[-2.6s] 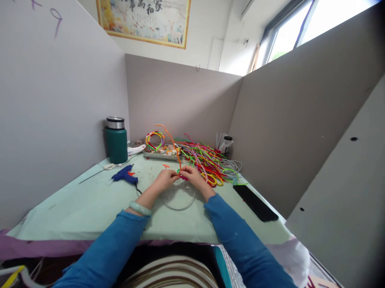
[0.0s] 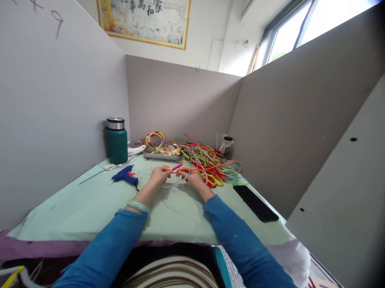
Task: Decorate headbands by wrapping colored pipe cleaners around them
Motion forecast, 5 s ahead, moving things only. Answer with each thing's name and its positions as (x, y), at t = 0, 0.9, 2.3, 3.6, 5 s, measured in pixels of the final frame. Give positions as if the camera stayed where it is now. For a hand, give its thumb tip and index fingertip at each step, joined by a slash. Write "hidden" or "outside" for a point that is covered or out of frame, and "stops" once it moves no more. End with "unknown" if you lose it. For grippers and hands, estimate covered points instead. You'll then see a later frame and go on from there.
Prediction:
thin white headband with pink wrapping: (176, 176) (177, 177) (177, 176) (178, 179) (179, 185)
orange pipe cleaner: (203, 168) (196, 166) (191, 166) (195, 176) (207, 194)

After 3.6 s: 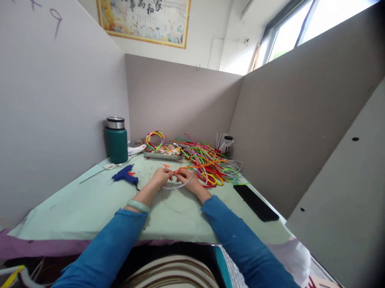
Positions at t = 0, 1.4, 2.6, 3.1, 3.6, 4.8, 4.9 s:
orange pipe cleaner: (195, 175) (208, 193) (209, 194) (209, 194) (208, 195) (203, 200) (203, 200)
right hand: (176, 175)/(178, 180) (177, 174)/(178, 174) (178, 174)/(178, 175) (177, 175)/(178, 176) (178, 174)/(181, 171) (177, 177)/(177, 177) (177, 176)/(177, 177)

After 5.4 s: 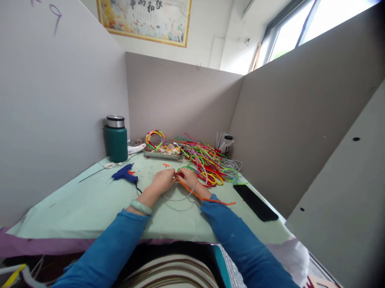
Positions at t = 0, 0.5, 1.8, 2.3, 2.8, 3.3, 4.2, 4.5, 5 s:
orange pipe cleaner: (203, 199) (202, 191) (196, 187) (191, 184) (178, 172) (161, 166) (170, 171) (173, 158) (169, 167)
left hand: (175, 179)/(174, 176) (175, 176)/(174, 180) (175, 171)/(172, 181) (174, 168)/(172, 180) (169, 164)/(173, 180) (166, 164)/(170, 173) (174, 177)/(178, 175) (175, 177)/(178, 175) (176, 173)/(176, 177)
right hand: (177, 177)/(176, 176) (178, 176)/(177, 176) (177, 177)/(176, 177) (176, 178)/(176, 178) (176, 177)/(177, 179) (176, 181)/(176, 182) (179, 176)/(179, 178) (179, 175)/(179, 176) (179, 173)/(179, 168)

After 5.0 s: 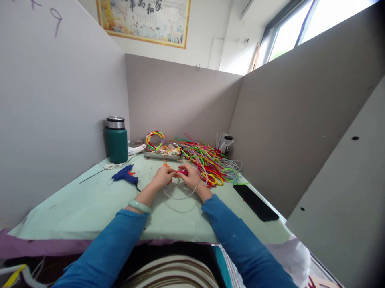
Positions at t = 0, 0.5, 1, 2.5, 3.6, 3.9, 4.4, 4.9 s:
thin white headband with pink wrapping: (181, 185) (179, 179) (177, 177) (176, 182) (181, 193) (181, 190) (177, 179) (175, 177)
orange pipe cleaner: (169, 168) (173, 169) (174, 172) (179, 168) (180, 171) (177, 172) stops
left hand: (176, 173)/(177, 177) (176, 167)/(176, 171) (175, 165)/(173, 171) (175, 173)/(175, 177) (181, 174)/(182, 173) (177, 169)/(177, 171) (173, 167)/(172, 172) (174, 167)/(172, 172)
right hand: (179, 173)/(179, 168) (178, 174)/(178, 175) (178, 173)/(175, 175) (186, 166)/(185, 168) (181, 173)/(183, 177) (178, 175)/(180, 178) stops

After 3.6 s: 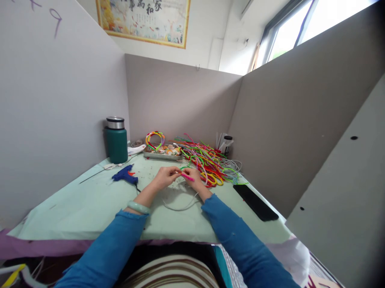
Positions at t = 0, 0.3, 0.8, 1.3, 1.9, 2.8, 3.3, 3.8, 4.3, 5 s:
thin white headband with pink wrapping: (180, 193) (181, 190) (176, 178) (175, 177) (175, 179) (176, 191) (178, 195) (178, 196) (179, 194) (177, 181)
left hand: (181, 174)/(181, 173) (177, 169)/(177, 171) (173, 167)/(172, 172) (173, 167)/(172, 172) (172, 172)/(172, 175) (175, 179)/(175, 184) (181, 182)/(177, 185) (181, 180)/(179, 184) (181, 177)/(180, 174) (177, 169)/(175, 172)
right hand: (180, 172)/(182, 177) (177, 174)/(179, 178) (178, 176)/(180, 179) (180, 175)/(180, 177) (180, 172)/(180, 171) (180, 181)/(179, 182) (181, 174)/(179, 175) (183, 171)/(182, 172) (182, 174)/(181, 177) (177, 181)/(177, 183)

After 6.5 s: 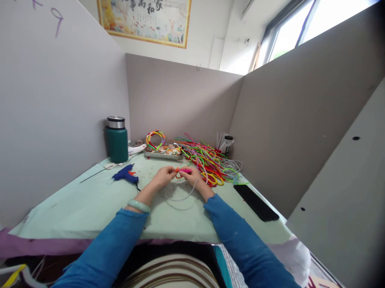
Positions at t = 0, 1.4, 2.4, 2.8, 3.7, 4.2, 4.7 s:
thin white headband with pink wrapping: (180, 185) (177, 178) (178, 181) (179, 181) (179, 197) (179, 189) (179, 187)
left hand: (179, 173)/(177, 175) (174, 168)/(174, 172) (174, 170)/(176, 169) (172, 170)/(173, 171) (184, 178)/(178, 184) (182, 173)/(176, 179) (180, 171)/(176, 176)
right hand: (180, 172)/(178, 171) (175, 179)/(172, 177) (178, 172)/(176, 170) (182, 168)/(181, 168) (189, 164)/(190, 168) (184, 169)/(182, 165) (181, 171)/(180, 173)

